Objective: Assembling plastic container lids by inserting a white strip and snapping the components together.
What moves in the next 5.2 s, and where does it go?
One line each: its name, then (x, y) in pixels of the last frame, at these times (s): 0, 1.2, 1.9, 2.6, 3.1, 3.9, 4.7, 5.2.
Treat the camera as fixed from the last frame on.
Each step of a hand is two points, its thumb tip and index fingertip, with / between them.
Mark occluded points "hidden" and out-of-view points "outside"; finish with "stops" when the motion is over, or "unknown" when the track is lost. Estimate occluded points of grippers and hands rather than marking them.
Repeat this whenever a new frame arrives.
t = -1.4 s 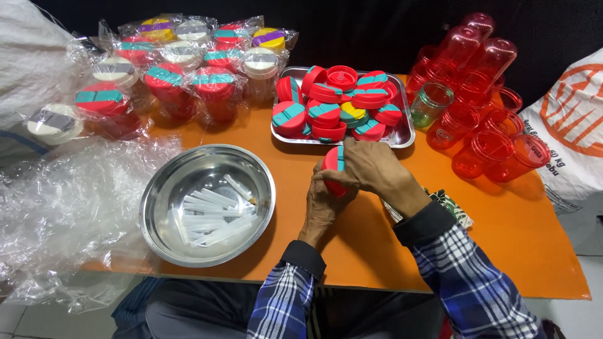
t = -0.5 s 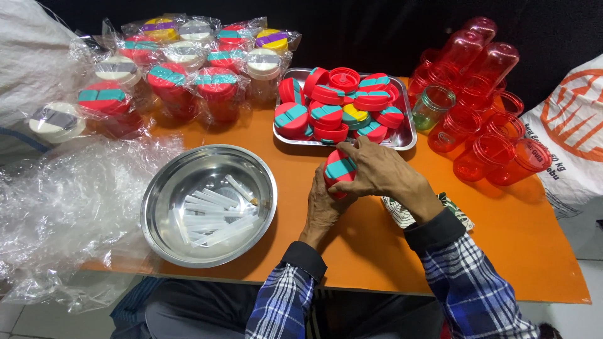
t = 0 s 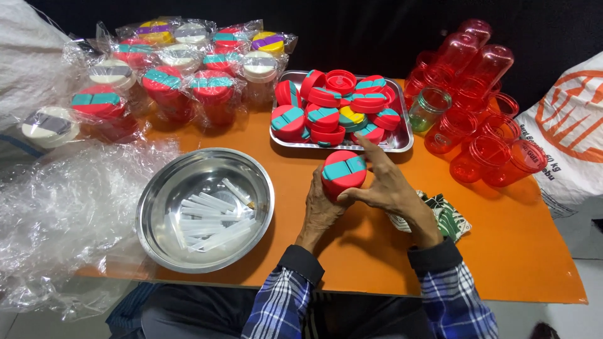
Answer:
red tumbler with red and teal lid: (343, 176) (349, 179) (354, 179) (379, 170) (377, 170) (371, 166) stops
left hand: (358, 196)/(330, 163) (354, 193)/(335, 163) (347, 207)/(331, 162) (355, 208)/(352, 172) (353, 202)/(346, 177) (193, 259)/(194, 244) (57, 191)/(14, 174) (38, 189)/(36, 187)
right hand: (338, 196)/(355, 130) (334, 199)/(359, 158) (328, 199)/(354, 167) (353, 183)/(381, 164) (348, 202)/(381, 181) (166, 215)/(160, 184) (115, 210)/(114, 190) (77, 206)/(102, 176)

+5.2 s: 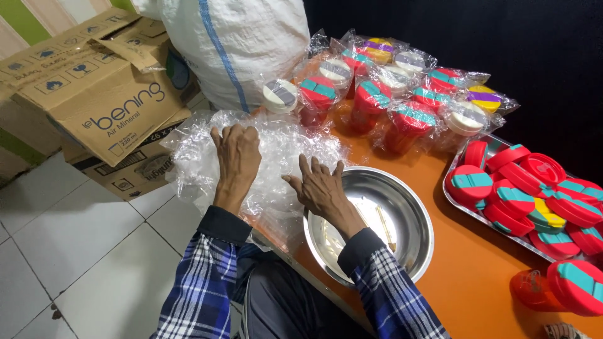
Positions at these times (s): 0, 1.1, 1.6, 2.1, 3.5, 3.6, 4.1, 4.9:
clear plastic bag: (256, 155) (378, 158) (438, 227) (468, 250) (477, 256) (481, 259) (486, 267) (465, 289)
left hand: (253, 141)/(254, 140) (358, 136)/(360, 132) (414, 197)/(411, 189) (425, 228)/(420, 223) (432, 255)/(422, 256) (439, 259)/(428, 260) (467, 275)/(441, 252) (450, 255)/(441, 252)
right hand: (284, 174)/(302, 156) (402, 184)/(396, 184) (499, 228)/(499, 218) (521, 275)/(526, 276) (488, 298)/(469, 291) (496, 301)/(482, 286) (489, 297)/(503, 290) (492, 306)/(493, 299)

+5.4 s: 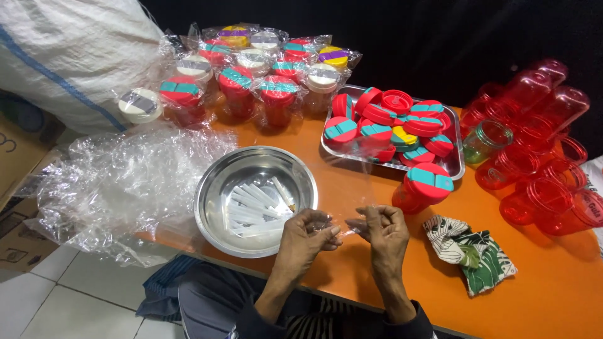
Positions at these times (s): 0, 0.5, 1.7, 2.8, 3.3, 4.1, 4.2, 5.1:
clear plastic bag: (344, 196) (335, 209) (333, 234) (333, 204) (326, 217) (357, 229) (350, 226) (364, 251)
left hand: (339, 228)/(331, 219) (329, 221)/(303, 192) (313, 183)/(302, 163) (304, 183)/(293, 163) (298, 195)/(297, 173) (334, 183)/(332, 182) (326, 175)/(325, 172) (371, 219)/(368, 202)
right hand: (369, 208)/(373, 210) (364, 205)/(357, 205) (364, 225)/(371, 220) (372, 219)/(368, 220) (367, 233)/(361, 226) (370, 254)/(367, 249) (368, 259)/(367, 254) (396, 231)/(392, 227)

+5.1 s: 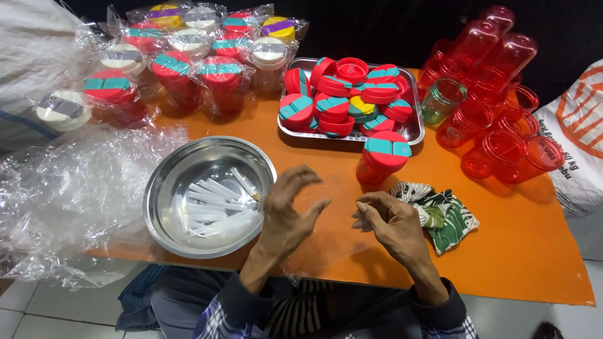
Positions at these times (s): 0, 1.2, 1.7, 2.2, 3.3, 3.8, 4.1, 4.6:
red tumbler with red and teal lid: (383, 157) (383, 157) (383, 157) (380, 160) (376, 149) (363, 162) (354, 166) (345, 172)
clear plastic bag: (328, 231) (327, 253) (332, 247) (333, 232) (332, 237) (329, 236) (327, 239) (335, 224)
left hand: (328, 198)/(322, 181) (335, 223)/(333, 218) (310, 233)/(315, 241) (318, 215)/(323, 217) (352, 205)/(332, 199) (361, 201)/(325, 150) (361, 208)/(307, 140) (373, 195)/(302, 142)
right hand: (357, 205)/(353, 202) (351, 220)/(341, 203) (351, 203)/(345, 203) (369, 180)/(378, 125) (359, 162)/(387, 100) (350, 161)/(375, 119) (339, 168)/(364, 126) (331, 180)/(348, 138)

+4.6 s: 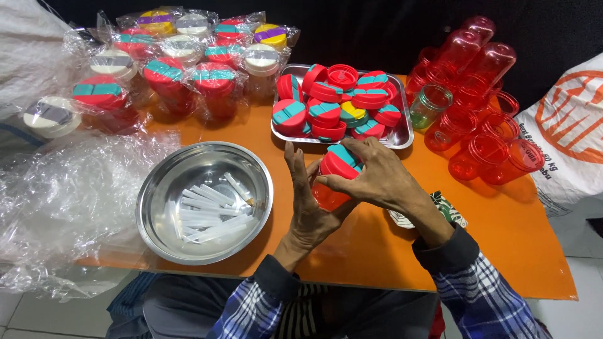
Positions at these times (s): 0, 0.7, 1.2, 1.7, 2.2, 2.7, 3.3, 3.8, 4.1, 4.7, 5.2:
red tumbler with red and teal lid: (337, 175) (336, 179) (331, 182) (331, 184) (332, 190) (329, 196) (330, 203) (330, 203) (330, 204) (331, 203) (340, 184)
clear plastic bag: (330, 226) (329, 221) (332, 212) (330, 212) (329, 211) (323, 209) (330, 219) (331, 217) (332, 218) (332, 209) (339, 197)
left hand: (365, 196)/(296, 146) (361, 210)/(329, 164) (349, 209)/(300, 146) (345, 217)/(307, 157) (339, 228)/(309, 170) (338, 221)/(311, 170) (333, 198)/(321, 175) (333, 198)/(324, 177) (334, 203)/(315, 177) (339, 210)/(316, 179) (344, 180)/(326, 171)
right hand: (325, 183)/(340, 141) (321, 195)/(330, 140) (318, 203)/(320, 150) (319, 199)/(324, 148) (320, 203)/(328, 157) (320, 219)/(326, 168) (342, 219)/(347, 169) (348, 194)/(340, 192) (354, 189)/(347, 188) (343, 174)/(339, 175) (346, 154)/(342, 157)

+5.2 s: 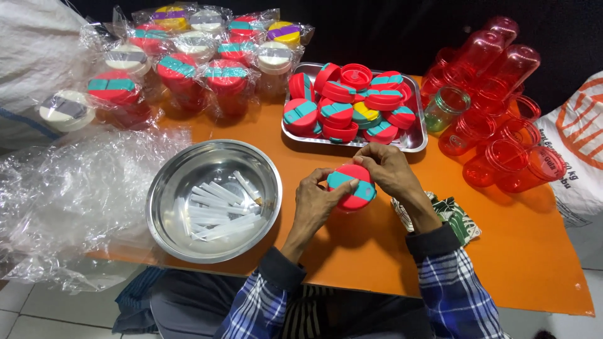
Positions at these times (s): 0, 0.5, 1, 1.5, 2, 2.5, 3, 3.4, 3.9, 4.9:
red tumbler with red and teal lid: (351, 188) (351, 174) (355, 177) (353, 179) (349, 178) (347, 178) (347, 181) (346, 176) (346, 172) (351, 171)
clear plastic bag: (349, 201) (344, 191) (345, 194) (346, 196) (349, 194) (344, 194) (343, 196) (343, 192) (345, 190) (350, 187)
left hand: (355, 184)/(336, 174) (333, 152)/(331, 157) (333, 170)/(334, 172) (334, 164)/(333, 166) (352, 173)/(338, 139) (352, 178)/(329, 142) (356, 179)/(333, 144) (352, 176)/(333, 151) (356, 173)/(331, 154) (357, 169)/(332, 162)
right hand: (357, 157)/(353, 160) (343, 180)/(351, 154) (351, 186)/(358, 158) (347, 192)/(354, 159) (372, 165)/(367, 156) (344, 146)/(341, 150) (339, 147)/(331, 152) (352, 150)/(354, 148) (367, 149)/(367, 154) (376, 167)/(372, 171)

